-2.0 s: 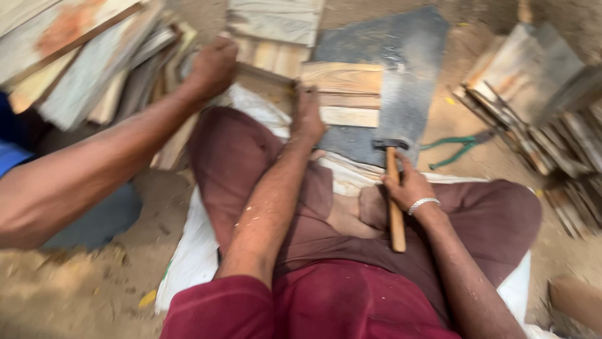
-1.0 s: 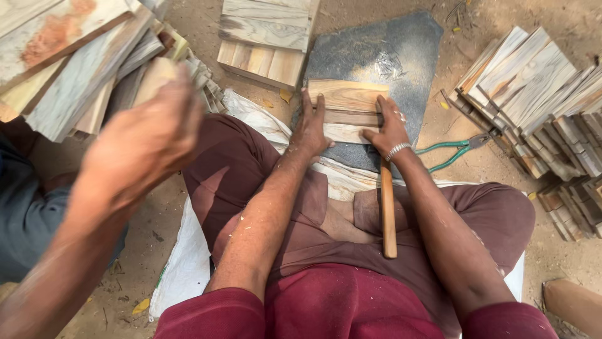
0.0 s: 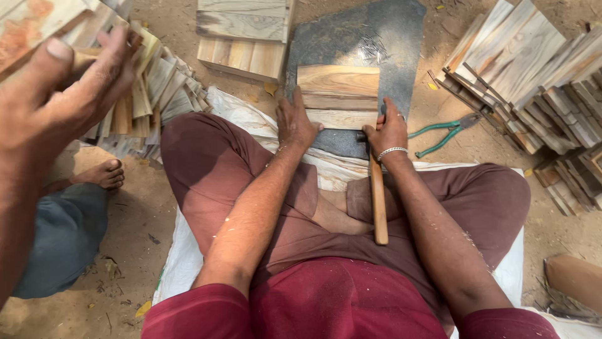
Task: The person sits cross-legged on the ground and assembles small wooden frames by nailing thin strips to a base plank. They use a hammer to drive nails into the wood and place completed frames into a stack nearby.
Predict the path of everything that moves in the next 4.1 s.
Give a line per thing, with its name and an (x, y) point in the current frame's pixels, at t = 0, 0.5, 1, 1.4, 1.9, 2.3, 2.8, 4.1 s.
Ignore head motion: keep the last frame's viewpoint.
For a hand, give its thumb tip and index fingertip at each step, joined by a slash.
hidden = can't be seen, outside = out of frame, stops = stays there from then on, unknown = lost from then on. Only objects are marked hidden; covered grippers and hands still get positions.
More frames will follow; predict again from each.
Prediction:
claw hammer with wooden handle: (376, 184) (376, 184) (382, 183) (416, 168) (439, 133) (401, 146) (389, 144) (384, 142)
narrow pale wooden strip: (339, 119) (349, 114) (358, 115) (358, 115) (358, 115) (352, 115) (347, 120) (344, 111)
left hand: (320, 126)/(295, 87) (321, 127)/(308, 105) (358, 44)/(356, 44) (359, 50)/(361, 42) (353, 102)/(354, 99) (344, 112)/(344, 111) (342, 115)/(341, 116) (338, 116)/(338, 117)
right hand: (365, 128)/(388, 97) (373, 126)/(385, 106) (374, 186)/(392, 148) (407, 173)/(423, 145) (422, 150)/(429, 134) (390, 151)/(393, 150) (382, 151)/(388, 161) (376, 154)/(384, 153)

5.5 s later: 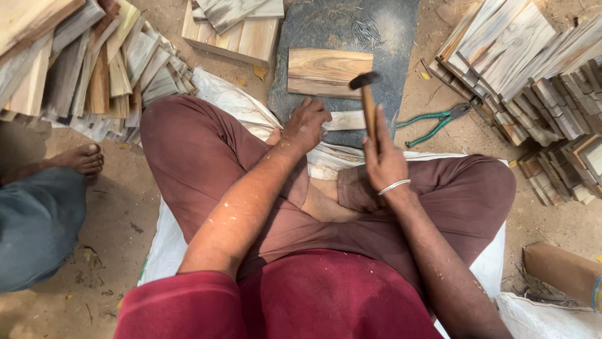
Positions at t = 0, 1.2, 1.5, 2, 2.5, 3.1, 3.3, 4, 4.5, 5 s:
claw hammer with wooden handle: (371, 122) (377, 109) (378, 108) (422, 70) (459, 47) (430, 121) (408, 118) (471, 129) (404, 133) (409, 135)
narrow brown wooden strip: (327, 89) (338, 104) (338, 104) (342, 102) (346, 102) (356, 101) (353, 92) (355, 86) (352, 91) (365, 96)
narrow pale wooden strip: (339, 121) (338, 126) (338, 126) (343, 124) (348, 124) (356, 97) (353, 85) (354, 78) (354, 82) (362, 85)
left hand: (323, 131)/(329, 120) (316, 116)/(304, 91) (318, 116)/(304, 91) (333, 129)/(336, 109) (329, 126)/(335, 109) (326, 108)/(324, 99) (315, 91)/(322, 85) (316, 93)/(325, 83) (336, 88)/(334, 83) (361, 92)/(354, 83)
right hand: (366, 142)/(384, 111) (362, 126)/(379, 117) (362, 126)/(379, 116) (410, 81)/(418, 76) (446, 44)/(449, 36) (413, 134)/(436, 107) (395, 129)/(420, 93) (394, 134)/(411, 98) (393, 135)/(423, 102) (402, 149)/(431, 110)

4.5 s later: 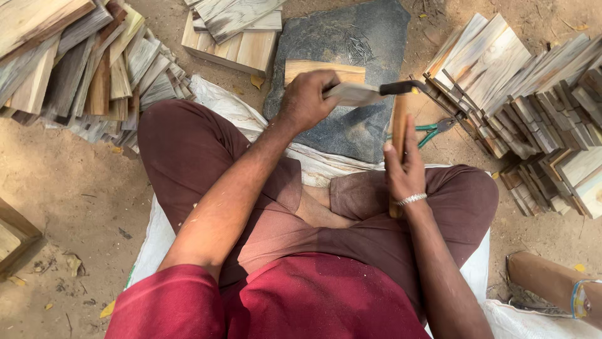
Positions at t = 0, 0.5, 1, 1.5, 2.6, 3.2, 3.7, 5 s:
claw hammer with wooden handle: (399, 139) (404, 140) (413, 140) (508, 158) (439, 133) (385, 134) (385, 139) (389, 130)
narrow brown wooden strip: (350, 99) (362, 103) (354, 109) (352, 108) (357, 111) (353, 105) stops
narrow pale wooden strip: (352, 90) (360, 93) (351, 94) (352, 101) (358, 104) stops
left hand: (334, 96)/(332, 91) (358, 100)/(352, 91) (351, 102)/(346, 94) (305, 112)/(316, 102) (323, 113)/(326, 105) (346, 69)/(343, 65) (351, 57)/(356, 44) (350, 101)/(349, 101)
right hand: (389, 142)/(417, 110) (398, 154)/(425, 117) (394, 157)/(425, 122) (476, 168)/(469, 143) (415, 150)/(443, 124) (379, 152)/(392, 144) (380, 152)/(390, 146) (384, 144)/(389, 144)

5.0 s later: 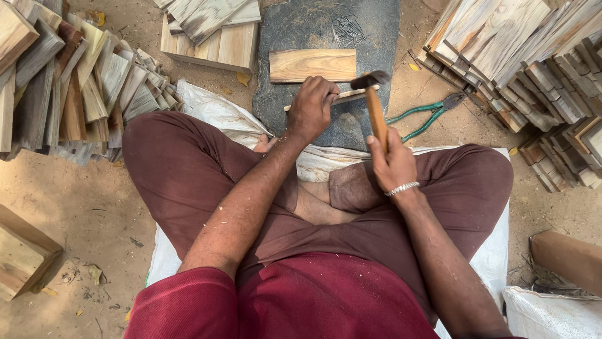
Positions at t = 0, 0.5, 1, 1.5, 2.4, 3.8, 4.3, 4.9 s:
claw hammer with wooden handle: (377, 122) (385, 127) (375, 124) (430, 150) (347, 119) (368, 99) (375, 90) (402, 22)
narrow brown wooden strip: (340, 96) (336, 95) (335, 99) (334, 97) (325, 107) (330, 114) (332, 117) (334, 119)
narrow pale wooden strip: (341, 101) (338, 99) (337, 104) (337, 102) (329, 123) (331, 131) (332, 133) (336, 137)
left hand: (334, 95)/(333, 95) (330, 96)/(331, 96) (329, 95)/(330, 95) (331, 103)/(328, 84) (326, 128)/(321, 107) (309, 110)/(294, 93) (320, 131)/(311, 90) (322, 138)/(326, 108)
right hand: (372, 138)/(379, 136) (371, 143)/(383, 142) (368, 140)/(380, 140) (391, 152)/(398, 142) (346, 129)/(356, 127) (356, 116)/(370, 102) (361, 109)/(374, 98) (391, 44)/(394, 31)

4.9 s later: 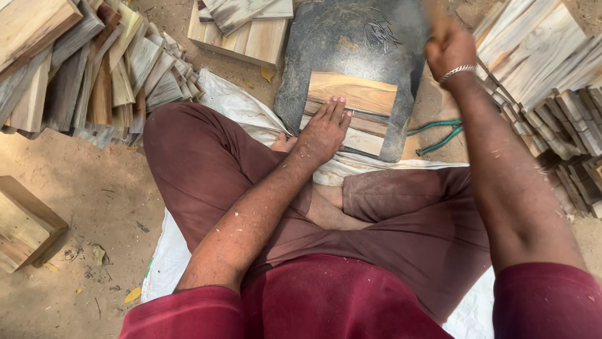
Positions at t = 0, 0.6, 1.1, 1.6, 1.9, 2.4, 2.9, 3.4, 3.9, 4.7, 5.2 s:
claw hammer with wooden handle: (440, 24) (438, 101) (552, 177) (427, 170) (527, 174) (467, 142) (560, 168) (486, 161) (489, 168) (426, 194) (404, 185)
wide golden-grained plank: (353, 92) (370, 79) (372, 103) (383, 87) (418, 84) (412, 83) (449, 87) (451, 84) (440, 82) (429, 25) (534, 20)
narrow brown wooden strip: (356, 121) (363, 106) (367, 111) (377, 97) (408, 99) (403, 97) (439, 100) (444, 99) (435, 97) (434, 59) (553, 38)
narrow pale wooden strip: (356, 139) (360, 123) (364, 119) (372, 106) (398, 114) (397, 109) (432, 109) (439, 109) (430, 107) (441, 75) (566, 52)
left hand: (341, 139)/(348, 108) (343, 89)/(321, 42) (316, 110)/(327, 102) (331, 92)/(345, 77) (413, 85)/(417, 75) (410, 94)/(409, 85) (449, 98)/(452, 87) (470, 101)/(475, 85) (459, 97)/(461, 83) (424, 84)/(417, 62) (401, 100)/(394, 78)
right hand: (425, 47)/(430, 33) (416, 104)/(422, 102) (503, 148)/(499, 149) (413, 183)/(415, 181) (506, 195)/(495, 185) (457, 167)/(464, 157) (549, 188)/(533, 183) (494, 166)/(481, 171) (493, 177)/(483, 184) (426, 200)/(422, 196) (408, 203)/(429, 174)

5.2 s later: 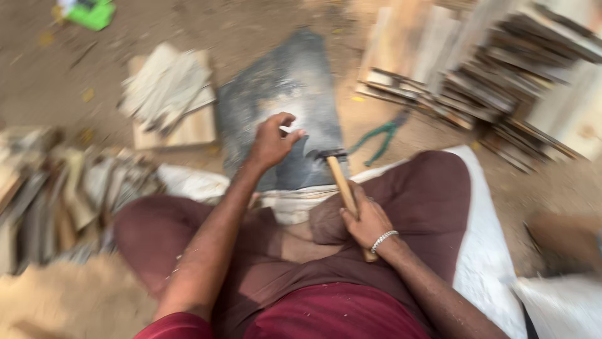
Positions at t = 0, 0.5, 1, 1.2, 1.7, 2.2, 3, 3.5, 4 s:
cream plank with notched corner: hidden (121, 87) (106, 80) (108, 78) (210, 122) (234, 133) (249, 132) (252, 126) (252, 126)
cream narrow wooden strip: hidden (143, 96) (130, 92) (130, 90) (225, 139) (245, 150) (258, 149) (259, 142) (259, 142)
cream dark-veined wooden strip: hidden (159, 106) (154, 102) (155, 101) (247, 153) (261, 163) (273, 162) (269, 159) (277, 152)
left hand: (303, 132)/(293, 117) (177, 130)/(110, 114) (165, 119)/(113, 108) (160, 122)/(113, 107) (223, 166)/(202, 138) (251, 181)/(224, 144) (269, 184)/(238, 133) (265, 174)/(220, 139) (265, 162)/(238, 144)
right hand: (344, 209)/(352, 179) (232, 112)/(220, 83) (164, 77)/(147, 48) (158, 72)/(145, 47) (268, 134)/(266, 111) (293, 160)/(296, 130) (293, 154)/(300, 110) (290, 158)/(299, 116) (306, 148)/(306, 124)

